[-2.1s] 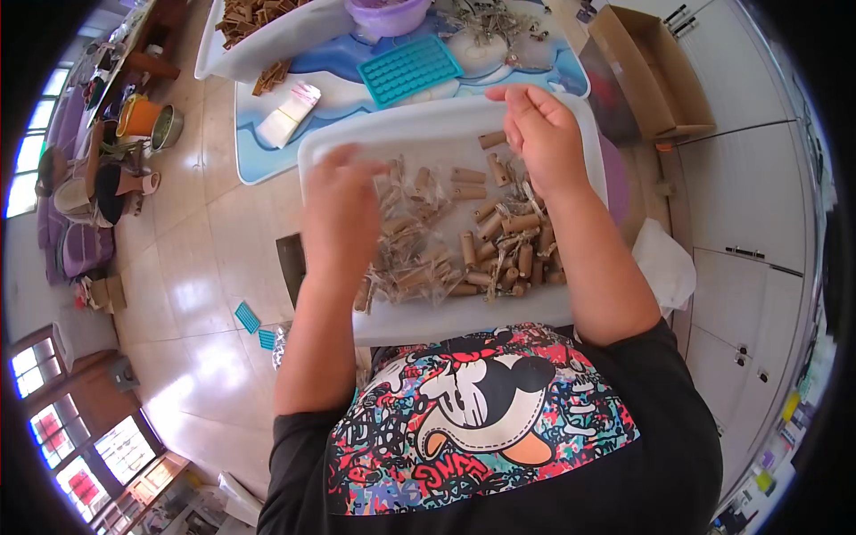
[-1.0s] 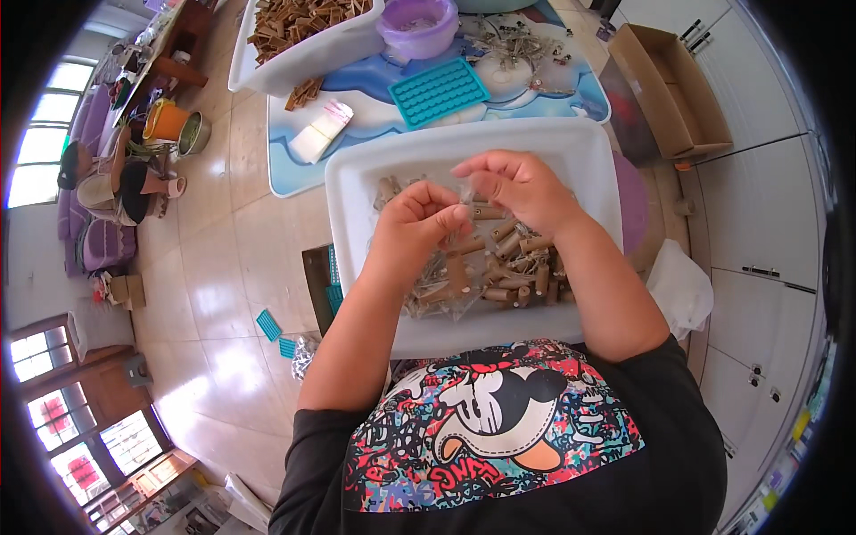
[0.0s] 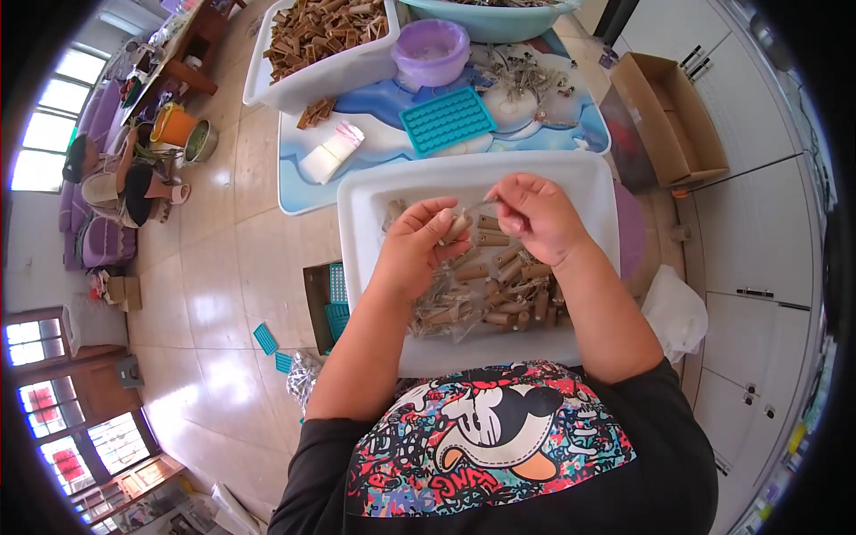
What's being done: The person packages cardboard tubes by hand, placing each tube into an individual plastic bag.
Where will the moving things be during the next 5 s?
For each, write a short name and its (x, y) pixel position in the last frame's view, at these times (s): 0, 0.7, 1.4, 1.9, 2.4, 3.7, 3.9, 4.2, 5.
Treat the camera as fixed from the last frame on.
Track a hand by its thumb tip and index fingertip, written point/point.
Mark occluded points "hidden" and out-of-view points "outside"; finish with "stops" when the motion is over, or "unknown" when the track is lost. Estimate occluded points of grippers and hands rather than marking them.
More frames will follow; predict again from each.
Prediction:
brown cardboard tube with string: (455, 229) (451, 230) (447, 226) (448, 222) (469, 194) (441, 251) (447, 256) (460, 262) (451, 247)
small clear plastic bag: hidden hidden hidden hidden (402, 241) (441, 256) (446, 258) (461, 267) (456, 248)
left hand: (445, 210)/(452, 203) (420, 199)/(425, 202) (301, 173)/(303, 177) (303, 188)/(303, 189) (368, 215)/(369, 220) (435, 224)/(447, 219) (444, 231)/(452, 226) (454, 236)/(460, 227) (432, 226)/(438, 222)
right hand: (508, 184)/(497, 187) (462, 239)/(459, 222) (462, 232)/(458, 215) (463, 232)/(459, 211) (484, 205)/(486, 184) (464, 247)/(464, 244) (467, 245)/(466, 238) (462, 231)/(463, 218) (469, 222)/(469, 225)

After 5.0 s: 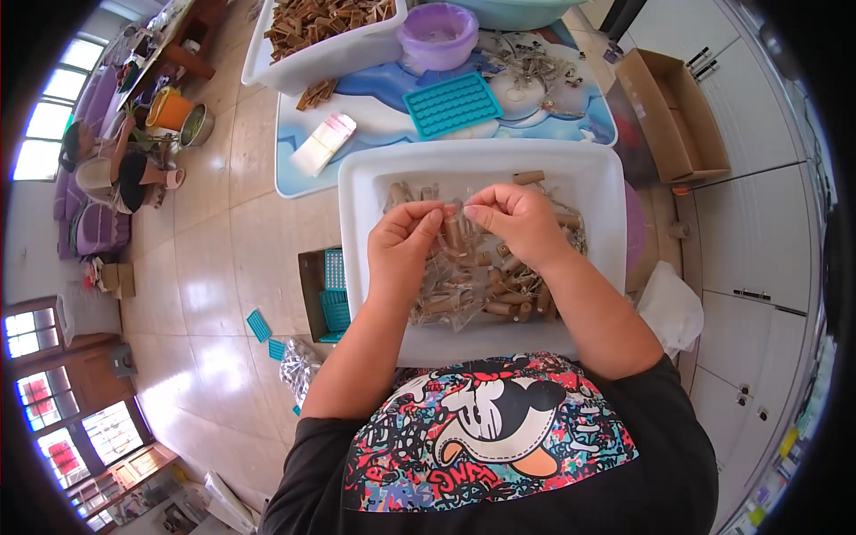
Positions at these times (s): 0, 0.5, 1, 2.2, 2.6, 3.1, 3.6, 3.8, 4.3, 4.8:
brown cardboard tube with string: hidden hidden hidden (510, 270) (464, 243) (494, 223) (470, 213) (464, 211) (465, 211) (458, 212)
left hand: (435, 212)/(441, 208) (428, 217)/(439, 216) (424, 221)/(439, 220) (502, 272)/(509, 259) (451, 205)/(455, 209) (490, 233)/(483, 213) (455, 208)/(467, 206) (443, 201)/(454, 205) (300, 157)/(273, 164) (289, 169)/(290, 167)
right hand: (473, 209)/(472, 211) (476, 204)/(471, 210) (472, 212)/(472, 214) (501, 172)/(494, 180) (486, 211)/(484, 206) (504, 182)/(500, 192) (521, 180)/(508, 180) (493, 209)/(484, 197) (480, 211)/(475, 196) (473, 213)/(469, 199)

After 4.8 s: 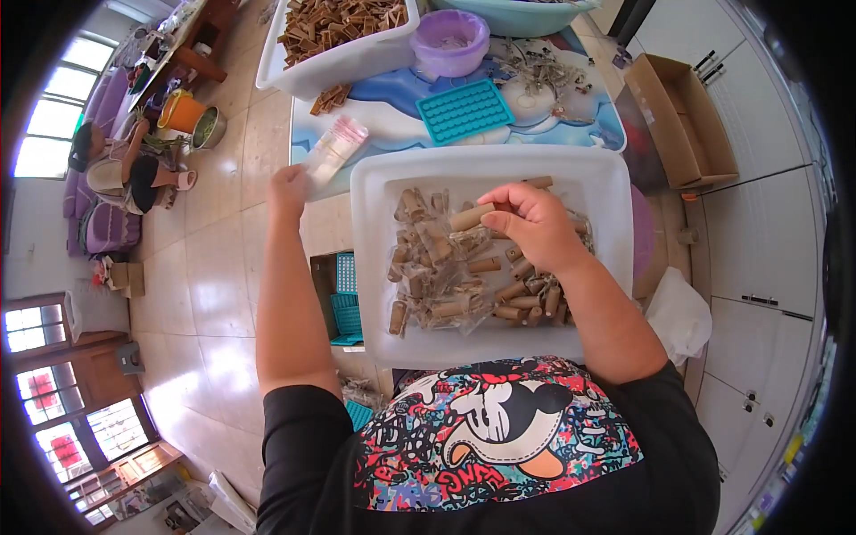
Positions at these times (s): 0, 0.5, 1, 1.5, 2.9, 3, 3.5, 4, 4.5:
brown cardboard tube with string: (471, 217) (491, 190) (493, 194) (490, 201) (461, 243) (459, 244) (456, 252) (460, 247) (462, 245)
small clear plastic bag: hidden (385, 227) (446, 231) (454, 239) (470, 245) (469, 247) (463, 253) (466, 248) (470, 245)
left hand: (304, 173)/(304, 170) (346, 196)/(349, 196) (416, 216)/(416, 222) (418, 220)/(415, 231) (458, 234)/(462, 220) (460, 239)/(466, 226) (460, 222)/(463, 213) (447, 214)/(455, 209) (457, 220)/(464, 212)
right hand: (486, 218)/(481, 204) (503, 201)/(505, 180) (511, 210)/(512, 189) (506, 219)/(509, 195) (496, 219)/(493, 216) (498, 217)/(497, 215) (481, 233)/(477, 225) (485, 220)/(488, 220) (488, 219)/(492, 208)

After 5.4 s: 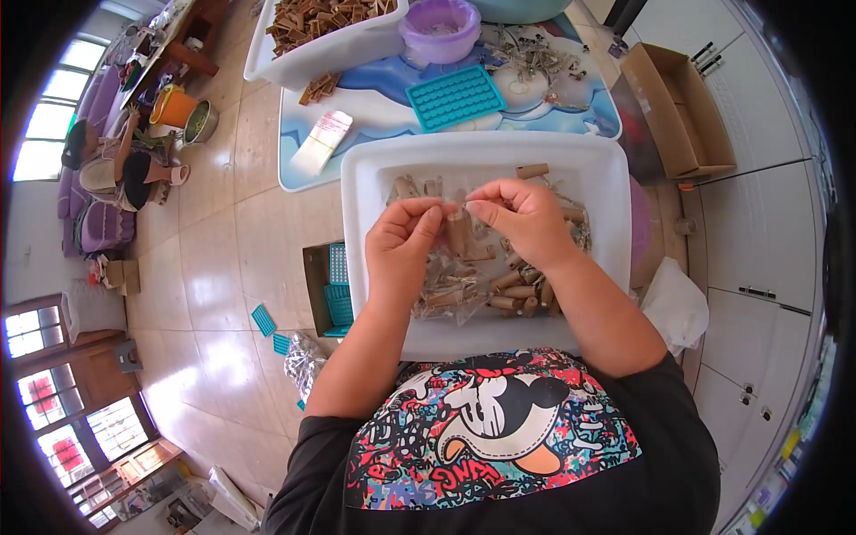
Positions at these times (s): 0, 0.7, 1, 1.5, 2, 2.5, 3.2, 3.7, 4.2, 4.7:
small clear plastic bag: (461, 234) (458, 245) (440, 254) hidden hidden hidden hidden hidden hidden hidden
brown cardboard tube with string: hidden hidden hidden hidden (536, 245) (463, 195) (458, 193) (476, 202) (482, 175) (507, 149)
left hand: (433, 208)/(439, 203) (429, 226)/(435, 218) (431, 243)/(432, 225) (511, 231)/(516, 218) (536, 269)/(532, 248) (471, 207)/(471, 190) (462, 205)/(460, 187) (470, 217)/(469, 191) (297, 139)/(270, 139) (294, 162)/(298, 161)
right hand: (479, 199)/(478, 202) (471, 200)/(473, 207) (537, 146)/(526, 153) (581, 129)/(566, 132) (578, 130)/(561, 134) (542, 157)/(514, 173) (521, 173)/(517, 174) (496, 209)/(491, 191) (509, 176)/(503, 170) (533, 156)/(523, 167)

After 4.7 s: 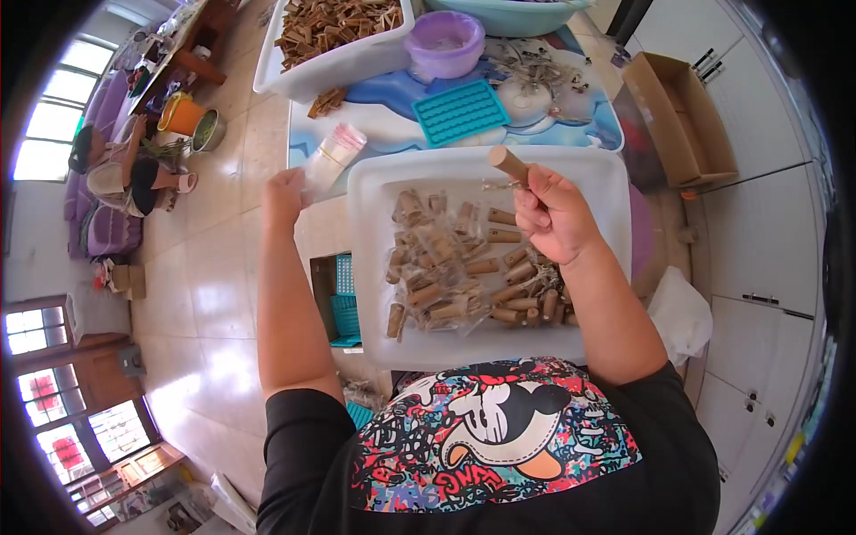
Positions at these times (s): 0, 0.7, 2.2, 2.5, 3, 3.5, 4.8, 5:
brown cardboard tube with string: (510, 165) (477, 188) (470, 247) (465, 247) (455, 246) (457, 241) (468, 243) (477, 249)
small clear plastic bag: hidden (425, 225) (455, 269) (455, 264) (452, 255) (457, 240) (466, 246) (476, 249)
left hand: (301, 176)/(305, 175) (389, 214)/(387, 217) (469, 246)/(467, 226) (460, 248)/(469, 235) (451, 225)/(452, 202) (441, 224)/(453, 216) (453, 215)/(463, 208) (459, 222)/(467, 210)
right hand: (535, 170)/(525, 182) (504, 194)/(493, 180) (485, 243)/(480, 238) (483, 232)/(481, 224) (479, 233)/(475, 225) (478, 225)/(474, 218) (482, 224)/(482, 215) (488, 216)/(487, 203)

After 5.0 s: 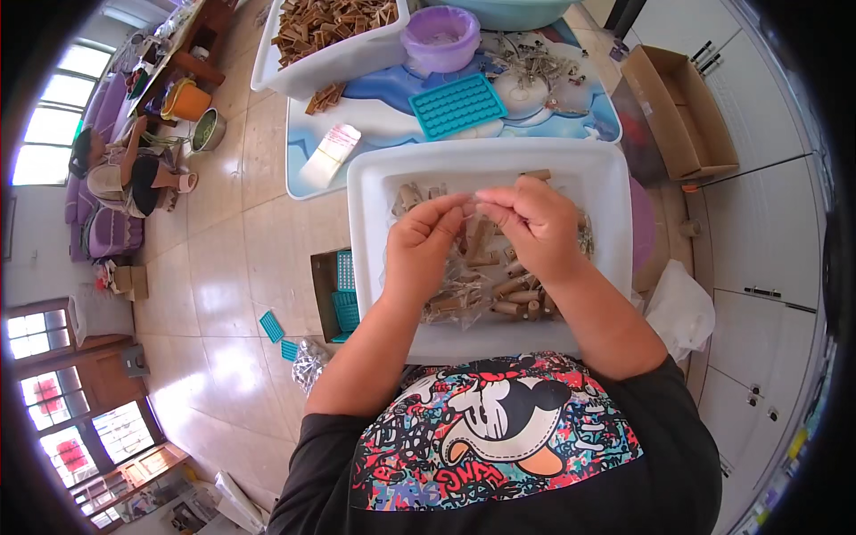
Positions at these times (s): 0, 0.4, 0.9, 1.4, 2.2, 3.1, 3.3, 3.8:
left hand: (458, 212)/(466, 201) (476, 227)/(483, 218) (438, 207)/(445, 206) (434, 212)/(442, 207) (400, 198)/(397, 174) (527, 239)/(524, 221) (537, 241)/(533, 230) (489, 201)/(499, 207)
right hand: (486, 207)/(486, 193) (486, 199)/(487, 203) (494, 194)/(488, 197) (491, 200)/(484, 200) (547, 148)/(534, 153) (564, 138)/(552, 142) (559, 139)/(548, 144) (514, 183)/(506, 189)

